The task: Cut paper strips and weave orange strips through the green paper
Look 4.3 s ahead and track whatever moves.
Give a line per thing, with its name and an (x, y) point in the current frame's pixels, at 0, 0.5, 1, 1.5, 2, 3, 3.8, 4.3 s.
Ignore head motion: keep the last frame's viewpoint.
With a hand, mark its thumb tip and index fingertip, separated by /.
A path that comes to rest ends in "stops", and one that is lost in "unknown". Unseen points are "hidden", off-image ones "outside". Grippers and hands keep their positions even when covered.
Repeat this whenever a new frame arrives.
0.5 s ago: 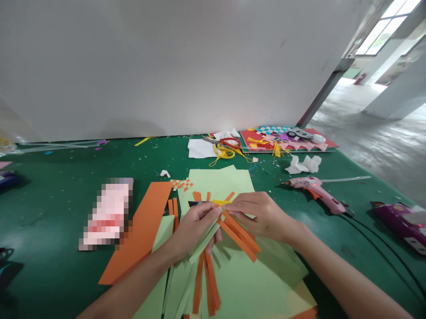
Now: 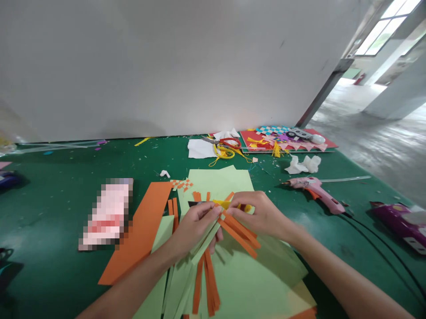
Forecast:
left hand: (221, 207)/(221, 220) (219, 203)/(224, 215) (219, 203)/(220, 216) (219, 203)/(219, 217) (223, 210)/(220, 221) (217, 208)/(214, 203) (217, 213)/(223, 212) (219, 214)/(223, 212)
right hand: (229, 211)/(232, 217) (229, 208)/(230, 216) (227, 210)/(230, 217) (225, 217)/(239, 226) (228, 219)/(238, 228) (228, 212)/(236, 220) (228, 204)/(231, 216) (228, 204)/(234, 217)

